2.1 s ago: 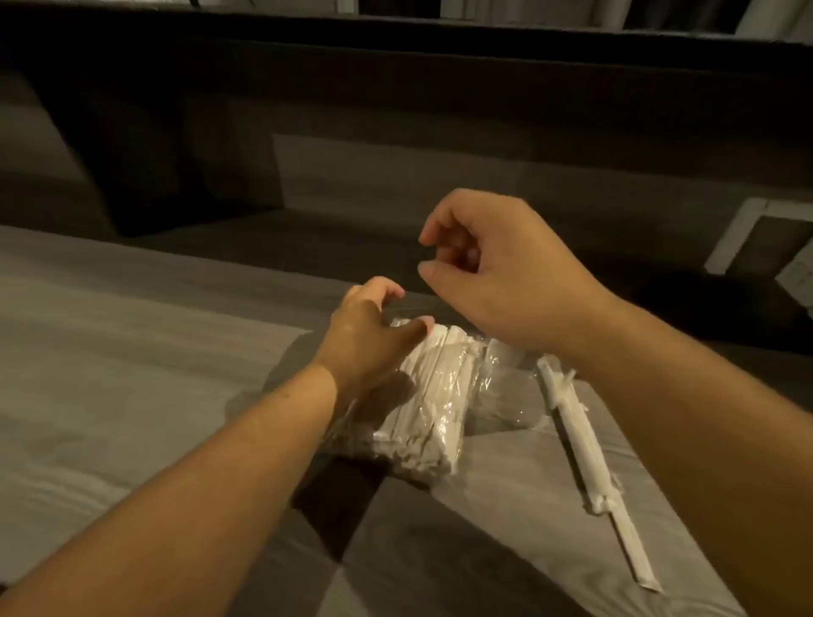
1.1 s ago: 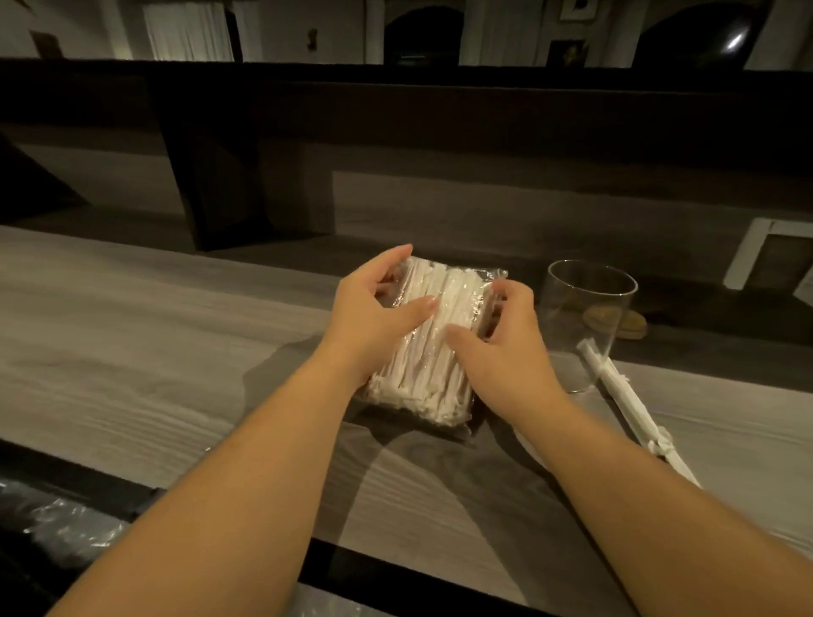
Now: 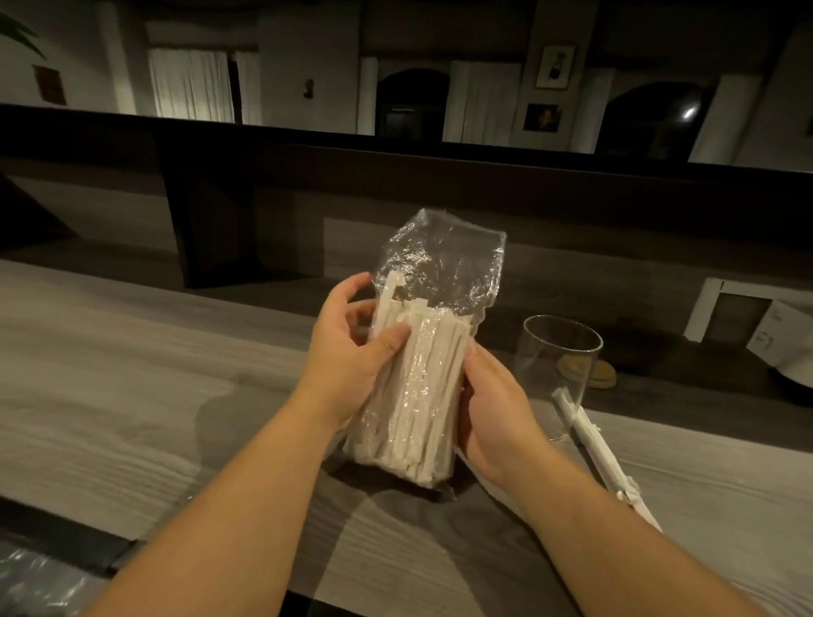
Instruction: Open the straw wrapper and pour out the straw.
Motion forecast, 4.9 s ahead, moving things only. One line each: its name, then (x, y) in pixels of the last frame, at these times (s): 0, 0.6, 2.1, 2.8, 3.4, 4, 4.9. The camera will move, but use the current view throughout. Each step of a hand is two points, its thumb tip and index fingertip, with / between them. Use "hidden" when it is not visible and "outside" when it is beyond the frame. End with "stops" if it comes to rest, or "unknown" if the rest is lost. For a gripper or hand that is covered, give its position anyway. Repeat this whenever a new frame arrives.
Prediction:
clear plastic bag: (422, 350) (429, 335) (445, 330) (448, 314) (437, 317) (425, 309) (415, 284)
large bundle of paper-wrapped straws: (412, 388) (425, 370) (445, 316) (448, 292) (429, 360) (417, 393) (418, 401)
left hand: (406, 326)/(372, 277) (437, 346)/(428, 321) (424, 338)/(421, 316) (414, 309)/(422, 291) (418, 323)/(407, 286) (414, 318)/(418, 314) (404, 323)/(400, 297)
right hand: (458, 342)/(424, 338) (459, 330)/(439, 307) (458, 324)/(441, 320) (466, 314)/(463, 294) (446, 348)/(446, 326) (454, 334)/(442, 323) (439, 361)/(447, 318)

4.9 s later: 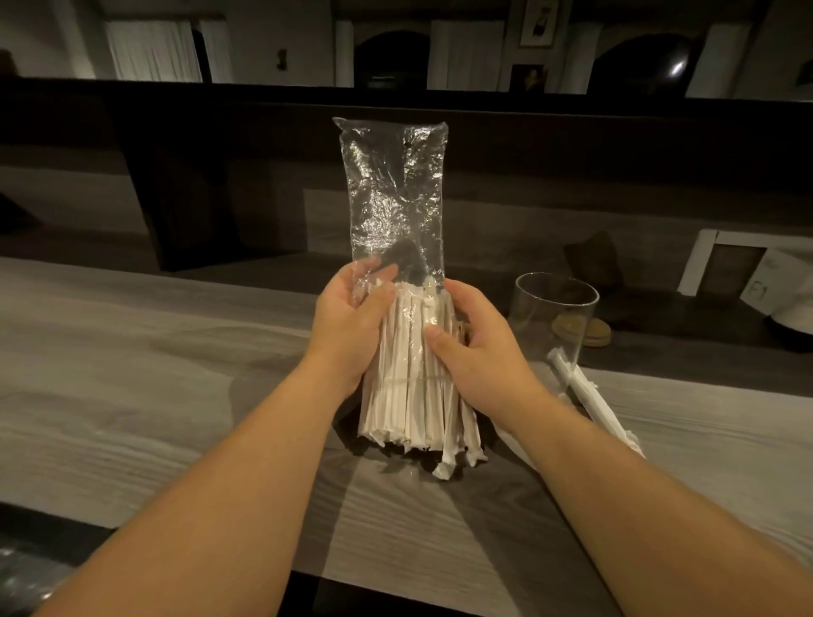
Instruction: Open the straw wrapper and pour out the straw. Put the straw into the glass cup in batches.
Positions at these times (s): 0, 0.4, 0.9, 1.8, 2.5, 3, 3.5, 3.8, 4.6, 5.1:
clear plastic bag: (400, 248) (405, 255) (388, 215) (311, 307) (293, 327) stops
large bundle of paper-wrapped straws: (412, 371) (416, 378) (433, 390) stops
small bunch of wrapped straws: (593, 401) (593, 401) (593, 401) (593, 401) (593, 401) (593, 401) (603, 426) (616, 427) (639, 386) (652, 328)
small bunch of wrapped straws: hidden hidden hidden hidden hidden hidden hidden (450, 360) (463, 318) (489, 331)
left hand: (390, 289)/(385, 262) (387, 301)/(386, 267) (369, 274)/(375, 256) (304, 311)/(256, 290) (444, 350)/(426, 334) (464, 349)/(456, 315) (461, 348)/(426, 349) (453, 343)/(454, 340) (470, 305)/(472, 270) (498, 312)/(510, 274)
right hand: (429, 327)/(436, 281) (427, 303)/(430, 267) (427, 296)/(432, 245) (402, 329)/(394, 297) (467, 355)/(461, 324) (611, 377)/(606, 363) (572, 392)/(587, 401) (585, 394)/(591, 402) (610, 360)/(608, 351) (629, 302)/(613, 323)

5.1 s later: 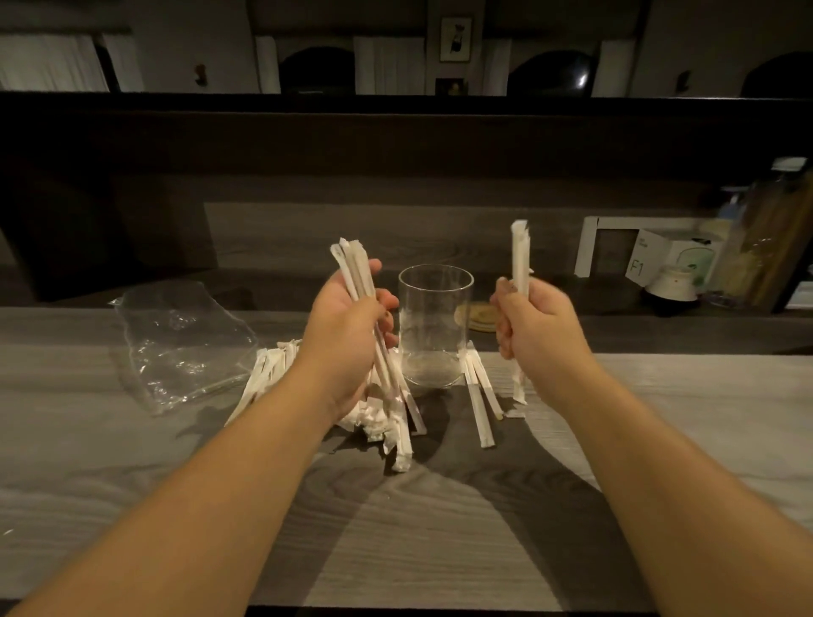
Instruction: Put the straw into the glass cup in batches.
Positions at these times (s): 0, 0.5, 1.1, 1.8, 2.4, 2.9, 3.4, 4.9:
small bunch of wrapped straws: (521, 305) (519, 304) (539, 270) (497, 271) (478, 247) (448, 296) (444, 306) (444, 306)
small bunch of wrapped straws: (372, 324) (391, 338) (381, 286) (385, 272) (394, 261) (419, 310) stops
small bunch of wrapped straws: (480, 393) (480, 393) (480, 393) (480, 393) (480, 393) (480, 393) (480, 393) (504, 354)
left hand: (379, 305)/(386, 267) (396, 288)/(410, 323) (385, 258)/(397, 279) (403, 253)/(393, 260) (403, 251)/(404, 256) (392, 248)/(395, 230) (386, 277)/(397, 274) (384, 335)/(358, 351)
right hand: (497, 283)/(486, 304) (512, 269)/(497, 305) (527, 246)/(507, 262) (472, 264)/(470, 266) (461, 256)/(453, 269) (464, 255)/(454, 285) (476, 307)/(484, 263) (494, 345)/(495, 331)

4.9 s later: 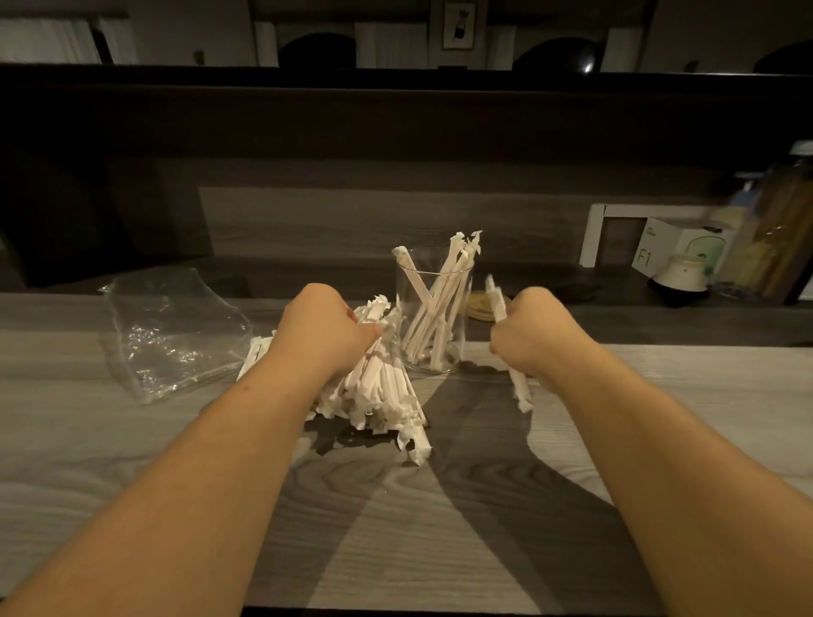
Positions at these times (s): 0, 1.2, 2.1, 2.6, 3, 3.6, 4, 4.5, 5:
small bunch of wrapped straws: (508, 343) (409, 346) (423, 310) (453, 257) (521, 249) (542, 222) (501, 229) (447, 284) (446, 278)
small bunch of wrapped straws: hidden (342, 366) (346, 313) (359, 278) (366, 246) (360, 222) (389, 234) (411, 257) (425, 286)
left hand: (383, 322)/(356, 340) (353, 349)/(352, 355) (346, 272)/(356, 281) (365, 244)/(379, 264) (363, 203)/(393, 229) (361, 197)/(369, 210) (396, 211)/(401, 250) (421, 226)/(428, 225) (409, 234)/(415, 219)
right hand: (497, 334)/(498, 320) (389, 359)/(391, 368) (408, 315)/(411, 333) (433, 250)/(424, 268) (489, 224)/(495, 258) (504, 197)/(494, 224) (466, 215)/(470, 228) (447, 212)/(455, 212) (477, 210)/(456, 211)

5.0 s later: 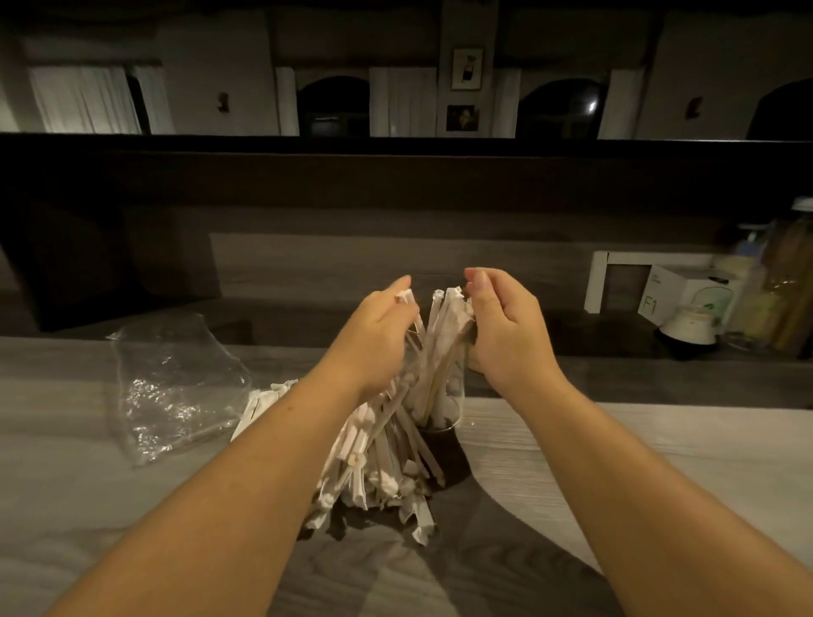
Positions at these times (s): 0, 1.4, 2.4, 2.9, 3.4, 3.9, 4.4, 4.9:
small bunch of wrapped straws: hidden hidden (281, 443) (280, 412) (266, 383) (285, 417) (261, 381) (293, 419)
small bunch of wrapped straws: hidden hidden (385, 463) (380, 421) (379, 367) (389, 428) (389, 333) (409, 370)
left hand: (407, 296)/(414, 278) (309, 409)/(289, 399) (301, 410)/(296, 404) (283, 378)/(282, 356) (281, 322)/(296, 334) (298, 362)/(306, 362) (285, 315)/(290, 333) (321, 348)/(330, 373)
right hand: (473, 275)/(453, 276) (333, 416)/(365, 393) (357, 417)/(373, 428) (370, 401)/(369, 386) (359, 362)/(353, 366) (374, 423)/(383, 438) (385, 339)/(364, 338) (371, 352)/(376, 384)

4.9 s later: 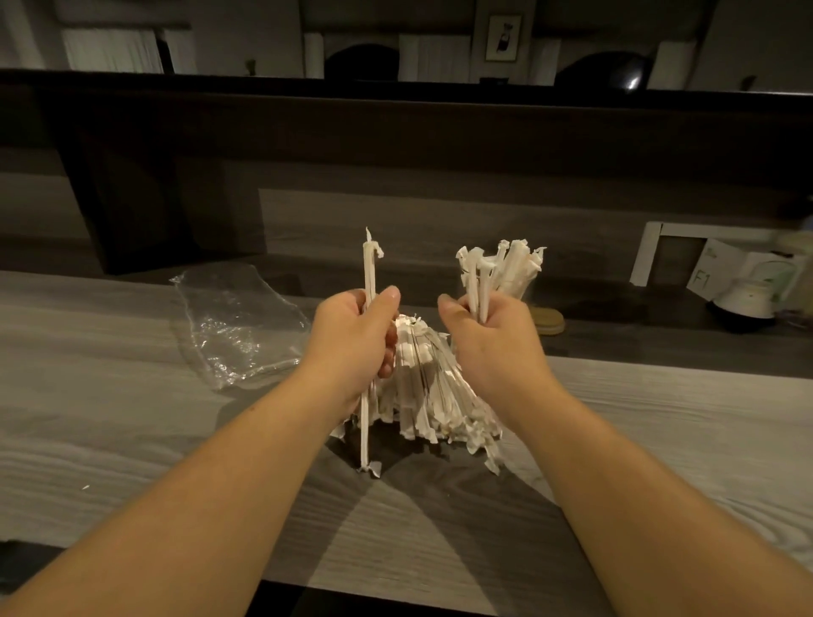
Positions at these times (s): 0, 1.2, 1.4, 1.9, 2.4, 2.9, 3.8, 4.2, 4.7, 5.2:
small bunch of wrapped straws: (368, 350) (412, 184) (413, 201) (446, 224) (475, 249) (487, 246) (485, 253) stops
small bunch of wrapped straws: (479, 312) (620, 262) (600, 265) (564, 251) (547, 252) (531, 266) (522, 270) stops
left hand: (392, 288)/(399, 313) (399, 149)/(431, 178) (402, 169)/(426, 192) (448, 197)/(459, 221) (468, 209)/(463, 201) (487, 220)/(475, 215) (428, 281)/(435, 300) (421, 327)/(413, 331) (403, 342)/(385, 349) (403, 342)/(379, 357)
right hand: (443, 293)/(444, 325) (617, 209)/(587, 240) (578, 220)/(567, 247) (542, 240)/(535, 248) (548, 236)/(534, 246) (540, 243)/(525, 269) (502, 278)/(502, 288) (440, 335)/(444, 338) (434, 361)/(466, 383) (427, 368)/(457, 391)

